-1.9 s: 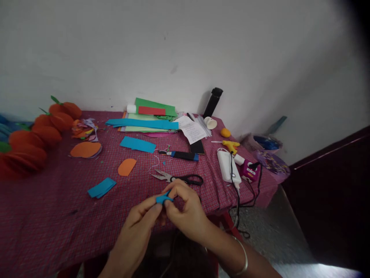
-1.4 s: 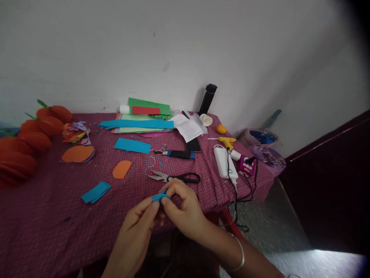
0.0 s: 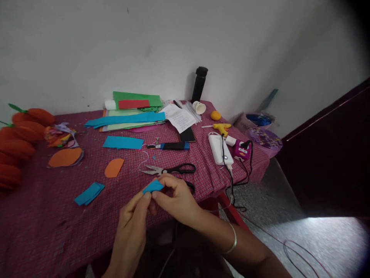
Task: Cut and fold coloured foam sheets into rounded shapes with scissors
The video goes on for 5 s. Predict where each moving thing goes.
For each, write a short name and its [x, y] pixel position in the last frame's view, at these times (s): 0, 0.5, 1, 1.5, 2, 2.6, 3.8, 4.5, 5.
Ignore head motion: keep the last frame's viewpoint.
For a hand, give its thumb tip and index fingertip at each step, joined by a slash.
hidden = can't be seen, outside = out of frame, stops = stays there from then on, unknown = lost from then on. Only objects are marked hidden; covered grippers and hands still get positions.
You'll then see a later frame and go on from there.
small blue foam piece: [153, 187] [157, 185] [152, 188] [140, 195] [137, 196] [121, 201] [107, 201] [109, 199] [120, 197]
black-handled scissors: [168, 171] [168, 171] [168, 171] [168, 171] [169, 173] [167, 183] [138, 210] [140, 209] [155, 207]
left hand: [151, 193]/[156, 196] [150, 194]/[151, 197] [149, 197]/[147, 202] [140, 193]/[137, 201] [140, 197]/[134, 199] [122, 203]/[118, 203] [116, 196]/[109, 199] [121, 195]/[112, 196] [131, 197]/[124, 197]
right hand: [153, 193]/[156, 199] [155, 190]/[158, 190] [151, 193]/[160, 196] [157, 185]/[156, 192] [182, 185]/[175, 170] [179, 203]/[168, 180] [145, 249]/[134, 208] [150, 245]/[137, 208] [160, 238]/[150, 205]

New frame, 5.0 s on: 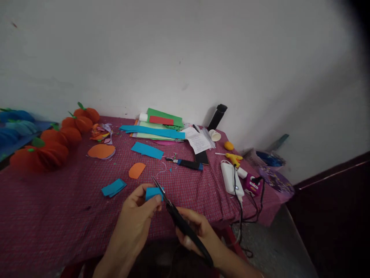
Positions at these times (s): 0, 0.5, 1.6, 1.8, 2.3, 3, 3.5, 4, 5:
small blue foam piece: [154, 194] [159, 194] [166, 196] [168, 196] [178, 200] [177, 202] [179, 201] [182, 207] [183, 205]
black-handled scissors: [174, 213] [178, 213] [185, 213] [186, 212] [197, 215] [199, 216] [205, 211] [203, 215] [204, 207]
left hand: [162, 196]/[156, 195] [165, 190]/[159, 194] [173, 194]/[165, 199] [176, 193]/[169, 196] [184, 199]/[178, 197] [183, 200]/[180, 199] [184, 198]/[181, 203] [187, 205]/[185, 206] [188, 202]/[185, 207]
right hand: [178, 244]/[170, 211] [182, 242]/[173, 211] [188, 242]/[179, 210] [192, 241]/[183, 206] [207, 240]/[195, 204] [209, 239]/[197, 206] [213, 240]/[202, 201] [212, 238]/[199, 204] [210, 231]/[200, 201]

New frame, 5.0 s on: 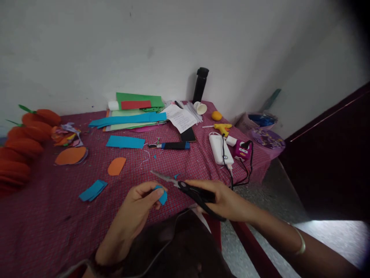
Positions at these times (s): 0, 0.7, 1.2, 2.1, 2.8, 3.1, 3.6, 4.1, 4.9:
small blue foam piece: [161, 194] [154, 187] [140, 172] [127, 156] [123, 162] [123, 162] [122, 156] [121, 159] [126, 161]
black-handled scissors: [187, 188] [181, 168] [170, 161] stops
left hand: [167, 190]/[164, 195] [154, 186]/[156, 189] [141, 174]/[137, 157] [118, 149]/[129, 149] [126, 160]/[123, 155] [128, 157]/[126, 152] [127, 151]/[125, 147] [125, 154]/[125, 152] [129, 155]/[124, 149]
right hand: [196, 210]/[183, 183] [190, 180]/[181, 163] [157, 164]/[154, 164] [133, 151]/[139, 154] [134, 161]/[134, 158] [126, 160]/[128, 159] [124, 157]/[128, 153] [123, 161]/[126, 156] [127, 162]/[132, 158]

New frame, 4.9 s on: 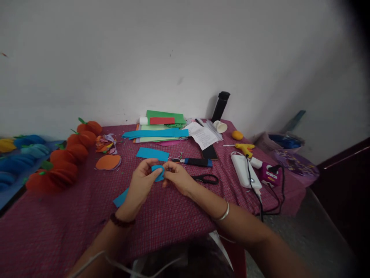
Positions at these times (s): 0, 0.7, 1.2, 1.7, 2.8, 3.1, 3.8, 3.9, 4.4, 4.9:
small blue foam piece: [158, 173] [159, 165] [159, 166] [160, 168] [162, 172] [163, 172] [164, 171] stops
left hand: [162, 168]/[157, 161] [156, 164]/[154, 167] [136, 157]/[146, 163] [163, 168]/[158, 168] [158, 163]/[159, 171] [165, 170]/[161, 170] [164, 172]/[161, 170] [165, 173]/[162, 170] [167, 174]/[165, 170] [162, 169]/[160, 172]
right hand: [160, 173]/[162, 170] [164, 169]/[170, 169] [165, 169]/[169, 168] [162, 172]/[167, 171] [163, 174]/[168, 175] [163, 174]/[168, 175] [166, 170]/[168, 169] [167, 170]/[168, 169] [168, 170]/[169, 168] [165, 170]/[168, 171]

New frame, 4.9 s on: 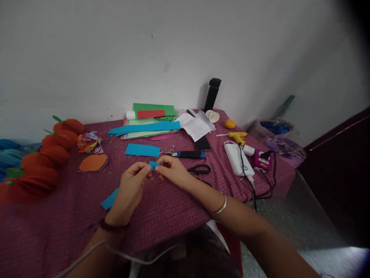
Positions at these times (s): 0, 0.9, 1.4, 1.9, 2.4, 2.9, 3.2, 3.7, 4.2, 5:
small blue foam piece: [154, 165] [146, 167] [144, 166] [147, 172] [146, 175] [149, 176] [151, 176] [152, 178] [153, 179] [150, 170]
black-handled scissors: [188, 170] [186, 177] [188, 179] [181, 181] [167, 188] [172, 185] [172, 185] [173, 185] [175, 185] [180, 178]
left hand: [151, 166]/[149, 169] [151, 167]/[146, 167] [147, 165]/[147, 169] [150, 168]/[148, 172] [149, 169]/[148, 176] [151, 169]/[151, 173] [154, 170]/[153, 175] [156, 171]/[153, 176] [158, 171]/[156, 177] [146, 168]/[147, 176]
right hand: [153, 167]/[157, 167] [198, 181]/[191, 172] [201, 185]/[190, 174] [194, 199]/[183, 176] [180, 207]/[170, 184] [185, 202]/[174, 178] [183, 204]/[172, 180] [185, 202]/[173, 179] [187, 201]/[175, 179] [192, 181]/[184, 177]

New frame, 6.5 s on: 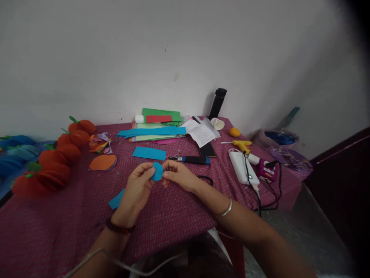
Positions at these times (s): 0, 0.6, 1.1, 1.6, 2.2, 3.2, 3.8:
left hand: [157, 168]/[153, 166] [156, 168]/[153, 168] [159, 168]/[160, 167] [154, 166]/[151, 169] [160, 170]/[156, 169] [143, 160]/[150, 168] [162, 175]/[159, 174]
right hand: [162, 174]/[162, 172] [158, 178]/[162, 176] [160, 170]/[164, 172] [163, 167]/[168, 168] [166, 164]/[169, 168] [165, 171]/[169, 172] [165, 173]/[168, 174]

